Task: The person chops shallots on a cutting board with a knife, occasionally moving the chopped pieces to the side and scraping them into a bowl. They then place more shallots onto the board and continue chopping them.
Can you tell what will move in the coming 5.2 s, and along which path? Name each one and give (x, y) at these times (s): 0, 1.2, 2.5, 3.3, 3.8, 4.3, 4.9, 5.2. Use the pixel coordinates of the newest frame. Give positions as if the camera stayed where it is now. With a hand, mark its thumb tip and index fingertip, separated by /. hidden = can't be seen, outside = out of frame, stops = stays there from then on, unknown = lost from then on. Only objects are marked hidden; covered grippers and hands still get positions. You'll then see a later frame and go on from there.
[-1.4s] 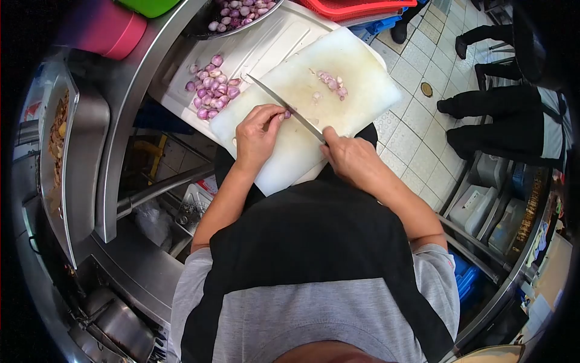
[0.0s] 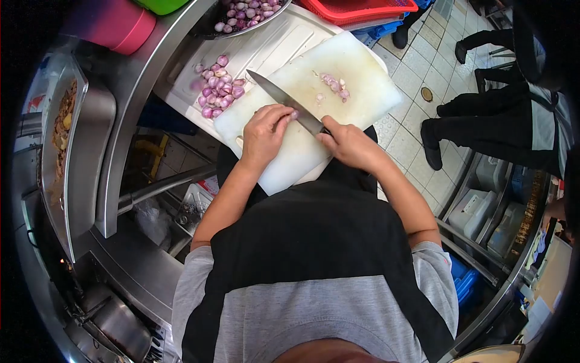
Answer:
kitchen knife: (297, 109) (296, 113) (308, 121) (299, 116) (305, 120) (299, 101) (330, 102) (332, 95)
left hand: (288, 117)/(288, 111) (290, 121)/(290, 117) (292, 124)/(294, 120) (293, 123)/(293, 121) (292, 123)/(292, 121) (292, 123)/(293, 119) (230, 63)/(234, 56) (239, 77)/(245, 76)
right hand: (320, 136)/(330, 129) (318, 144)/(329, 136) (337, 154)/(347, 147) (325, 148)/(335, 140) (331, 153)/(342, 145) (325, 131)/(334, 122) (360, 127)/(366, 121) (357, 122)/(365, 115)

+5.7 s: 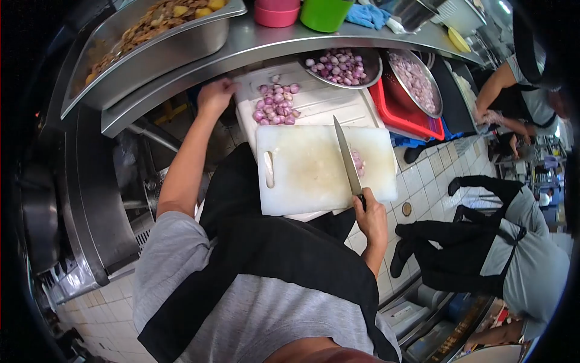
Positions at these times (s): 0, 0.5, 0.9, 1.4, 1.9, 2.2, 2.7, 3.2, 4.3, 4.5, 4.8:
kitchen knife: (350, 167) (349, 165) (353, 166) (339, 178) (333, 161) (336, 178) (335, 174) (335, 171) (332, 170) (330, 156) (335, 164)
peeled shallot: hidden hidden (300, 118) (326, 160) (326, 160) (325, 161) (324, 161) (324, 160) (322, 160) (323, 160) (328, 164)
left hand: (236, 88)/(232, 88) (253, 89)/(260, 81) (299, 126)/(302, 115) (323, 161)/(327, 158) (323, 160)/(326, 157) (322, 160)/(326, 157) (322, 160)/(325, 155) (321, 160)/(324, 156) (321, 160)/(323, 156) (322, 161)/(324, 156) (323, 166)/(327, 162)
right hand: (354, 198)/(362, 196) (353, 197)/(360, 194) (352, 196)/(360, 193) (340, 210)/(349, 210) (332, 193)/(341, 194) (335, 209)/(345, 210) (335, 204)/(345, 206) (335, 202)/(345, 204) (333, 201)/(342, 203) (328, 187)/(337, 188) (336, 193)/(346, 194)

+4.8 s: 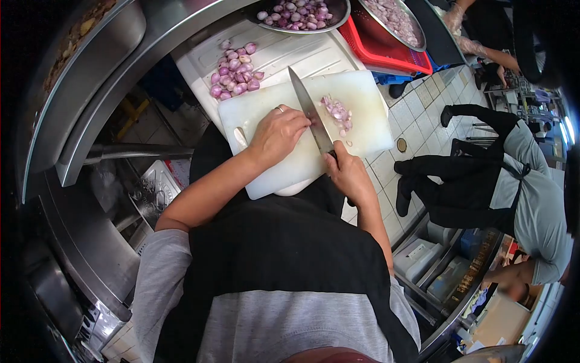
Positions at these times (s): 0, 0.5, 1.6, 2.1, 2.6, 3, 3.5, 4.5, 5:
kitchen knife: (316, 123) (312, 120) (319, 127) (315, 122) (314, 125) (314, 125) (322, 138) (311, 151) (349, 124)
left hand: (303, 128)/(307, 122) (301, 128)/(303, 122) (300, 133)/(310, 126) (301, 134)/(307, 129) (300, 133)/(307, 129) (301, 132)/(305, 128) (302, 132)/(305, 129) (243, 93)/(245, 83) (281, 111)/(286, 99)
right hand: (325, 156)/(336, 153) (321, 156)/(332, 154) (329, 162)/(340, 161) (325, 157)/(336, 154) (326, 159)/(337, 157) (324, 162)/(334, 160) (333, 173)/(345, 171) (332, 183)/(343, 177) (357, 152)/(364, 155)

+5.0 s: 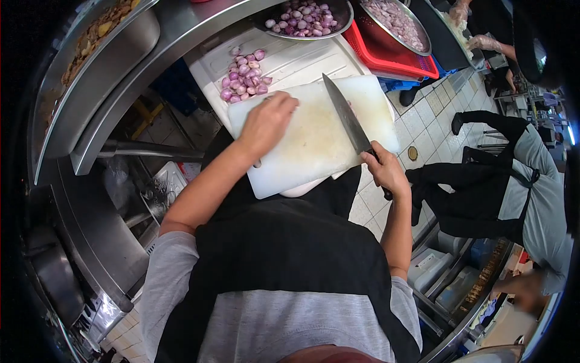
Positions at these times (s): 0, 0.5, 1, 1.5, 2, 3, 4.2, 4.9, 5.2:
kitchen knife: (354, 127) (374, 123) (329, 137) (325, 129) (321, 120) (317, 116) (316, 118) (315, 112) (329, 129)
peeled shallot: (295, 104) (311, 119) (312, 123) (312, 123) (312, 124) (311, 123) (309, 123) (313, 123) (312, 131)
chopped shallot pieces: (352, 109) (378, 111) (372, 111) stops
left hand: (287, 113)/(292, 102) (308, 128)/(312, 121) (310, 126)/(312, 120) (309, 126)/(313, 119) (307, 126)/(312, 120) (306, 126)/(310, 119) (307, 127)/(310, 120) (309, 126)/(313, 119) (294, 123)/(298, 116)
right hand: (362, 154)/(369, 158) (376, 149)/(381, 154) (339, 173)/(351, 171) (334, 163)/(347, 162) (328, 153)/(340, 153) (324, 149)/(336, 148) (326, 150)/(338, 148) (326, 143)/(335, 141) (338, 158)/(348, 156)

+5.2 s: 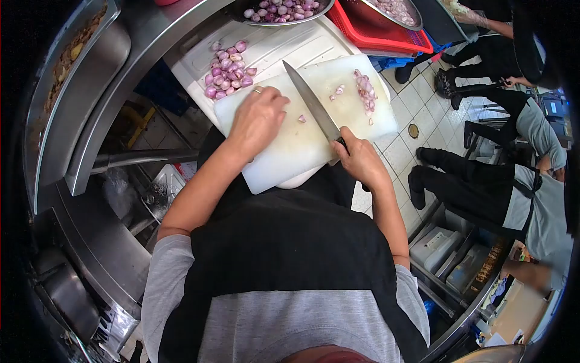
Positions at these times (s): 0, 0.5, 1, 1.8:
kitchen knife: (321, 114) (320, 112) (314, 114) (302, 110)
left hand: (282, 113)/(286, 105) (295, 123)/(292, 120) (287, 123)/(289, 118) (293, 124)/(299, 120)
right hand: (332, 144)/(343, 141) (330, 144)/(342, 142) (328, 148)/(338, 143) (319, 144)/(329, 138)

